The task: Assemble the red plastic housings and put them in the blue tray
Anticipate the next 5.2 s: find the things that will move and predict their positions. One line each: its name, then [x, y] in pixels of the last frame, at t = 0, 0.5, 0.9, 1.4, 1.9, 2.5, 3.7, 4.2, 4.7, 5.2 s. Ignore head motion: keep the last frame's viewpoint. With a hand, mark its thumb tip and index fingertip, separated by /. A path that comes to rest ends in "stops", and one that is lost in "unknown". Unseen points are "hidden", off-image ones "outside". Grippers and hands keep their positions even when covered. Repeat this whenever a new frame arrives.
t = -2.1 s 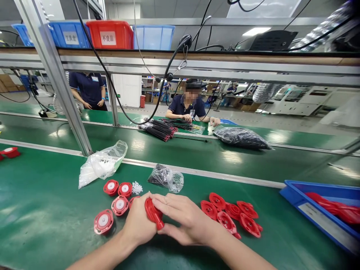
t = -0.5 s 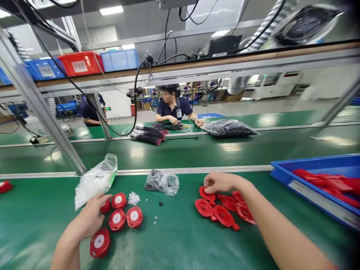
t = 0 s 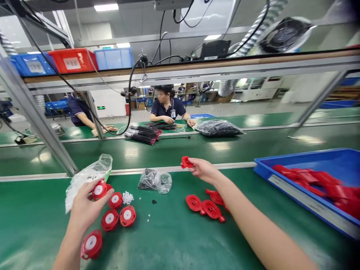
red housing base with white disc: [100, 190] [140, 210] [135, 209] [139, 213] [134, 214] [133, 217] [130, 223] [133, 225] [124, 229] [131, 225]
red housing cover with spout: [186, 162] [175, 166] [165, 178] [148, 193] [139, 215] [136, 218] [131, 223] [134, 225] stops
left hand: [112, 189]/[105, 181] [156, 213]/[145, 200] [153, 211]/[141, 211] [153, 217]/[146, 213] [150, 223]/[149, 217] [148, 224]/[148, 214] [144, 226]/[140, 220] [145, 225]/[142, 220] [136, 217]/[142, 217] [140, 221]/[142, 219]
right hand: [186, 160]/[185, 161] [175, 164]/[173, 162] [162, 183]/[162, 178] [153, 208]/[148, 188] [153, 229]/[136, 206] [149, 243]/[136, 210] [153, 231]/[138, 217] [157, 229]/[141, 221] unknown

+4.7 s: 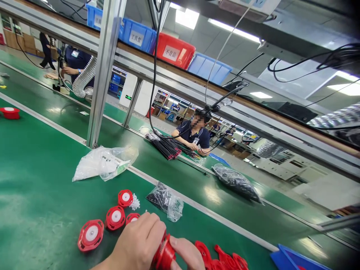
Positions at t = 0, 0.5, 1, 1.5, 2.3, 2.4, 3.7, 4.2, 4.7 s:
red housing base with white disc: [159, 251] [157, 245] [153, 237] [154, 239] [156, 240] [157, 242] [159, 267] [158, 257] [158, 235]
red housing cover with spout: [163, 248] [163, 248] [161, 243] [161, 244] [163, 239] [164, 241] [155, 192] [184, 196] [205, 190]
left hand: [158, 234]/[163, 239] [152, 239]/[157, 238] [152, 247]/[156, 238] [165, 263]/[163, 252] outside/[167, 259] outside/[171, 265] outside/[159, 268] outside/[163, 261] [177, 260]/[160, 238]

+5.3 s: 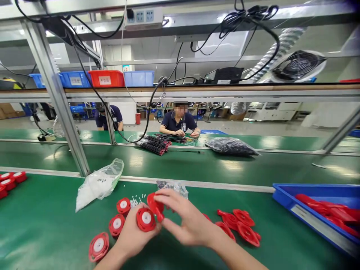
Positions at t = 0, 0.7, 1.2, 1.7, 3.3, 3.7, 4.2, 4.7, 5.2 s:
red housing base with white disc: [146, 219] [143, 220] [142, 226] [144, 228] hidden hidden hidden hidden hidden
red housing base with white disc: [124, 205] [124, 205] [124, 205] [124, 205] [177, 254] [162, 228] [147, 213] [153, 222] [145, 221]
red housing cover with spout: [155, 205] [147, 222] [144, 226] [143, 227] hidden hidden hidden hidden hidden
red housing cover with spout: [244, 218] [244, 218] [244, 218] [244, 218] [240, 211] [219, 187] [183, 177] [171, 182] [151, 220]
left hand: [160, 226]/[154, 213] [152, 229]/[150, 222] [147, 225]/[146, 223] [151, 227]/[148, 228] [178, 263]/[182, 238] [175, 242]/[170, 227] [161, 219]/[154, 215] [165, 234]/[160, 214] [161, 236]/[158, 221]
right hand: [165, 222]/[154, 200] [158, 236]/[144, 214] [158, 237]/[143, 222] [148, 245]/[144, 215] [232, 215]/[236, 207] [210, 182]/[216, 186] [181, 177]/[179, 177] [178, 193]/[167, 178] [166, 237]/[146, 217]

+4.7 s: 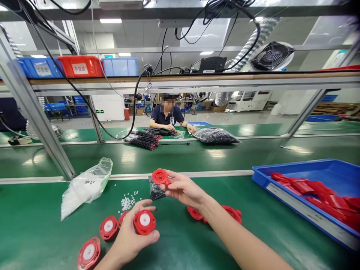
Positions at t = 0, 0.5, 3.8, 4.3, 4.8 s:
red housing cover with spout: [161, 178] [146, 222] hidden hidden hidden
left hand: [158, 232]/[152, 211] [154, 234]/[151, 219] unknown
right hand: [169, 189]/[158, 174] [159, 235]/[137, 219] [301, 177]/[310, 184] [318, 178]/[329, 170] [238, 227]/[223, 203]

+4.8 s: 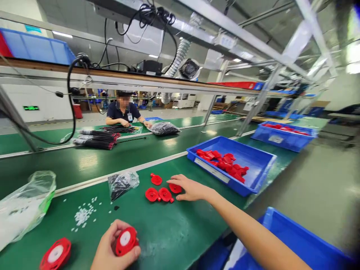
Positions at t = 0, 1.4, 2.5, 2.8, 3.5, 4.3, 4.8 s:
red housing base with white disc: [56, 255] [56, 255] [56, 255] [56, 255] [62, 240] [107, 225] [106, 229]
red housing base with white disc: hidden [102, 229] [108, 245] [108, 243] [140, 203] [168, 169] [168, 169]
red housing cover with spout: [175, 187] [117, 203] [106, 239] [105, 240] [147, 191] [169, 166] [169, 166]
red housing cover with spout: [156, 180] [156, 180] [156, 180] [156, 180] [156, 180] [136, 185] [131, 192]
right hand: [180, 197]/[171, 183] [122, 214]/[117, 197] [114, 257]/[103, 229] [108, 259]/[102, 229] [160, 168]/[163, 166] [135, 183]/[133, 186] [127, 191]/[129, 192]

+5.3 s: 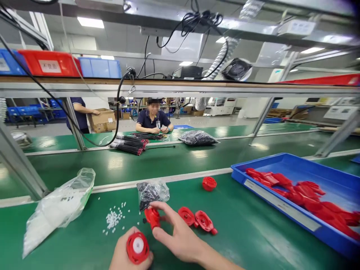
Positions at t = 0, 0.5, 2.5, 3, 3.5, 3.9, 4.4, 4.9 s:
red housing base with white disc: [209, 185] [209, 185] [230, 165] hidden hidden hidden hidden hidden
red housing base with white disc: outside outside hidden hidden [98, 250] outside [150, 243] [138, 241]
red housing cover with spout: [209, 181] [209, 181] [234, 161] hidden hidden hidden hidden hidden
red housing cover with spout: [152, 218] [141, 254] hidden hidden hidden hidden hidden hidden
red housing cover with spout: [205, 221] [205, 221] [205, 221] [205, 221] [201, 192] [177, 192] [170, 201] [155, 211]
left hand: [154, 255]/[144, 248] [149, 264]/[156, 245] unknown
right hand: [155, 228]/[151, 206] outside/[135, 241] [224, 165]/[233, 162] [222, 181]/[224, 174] [199, 202]/[195, 194] [172, 195]/[172, 193] [167, 201]/[165, 200] [156, 231]/[154, 200]

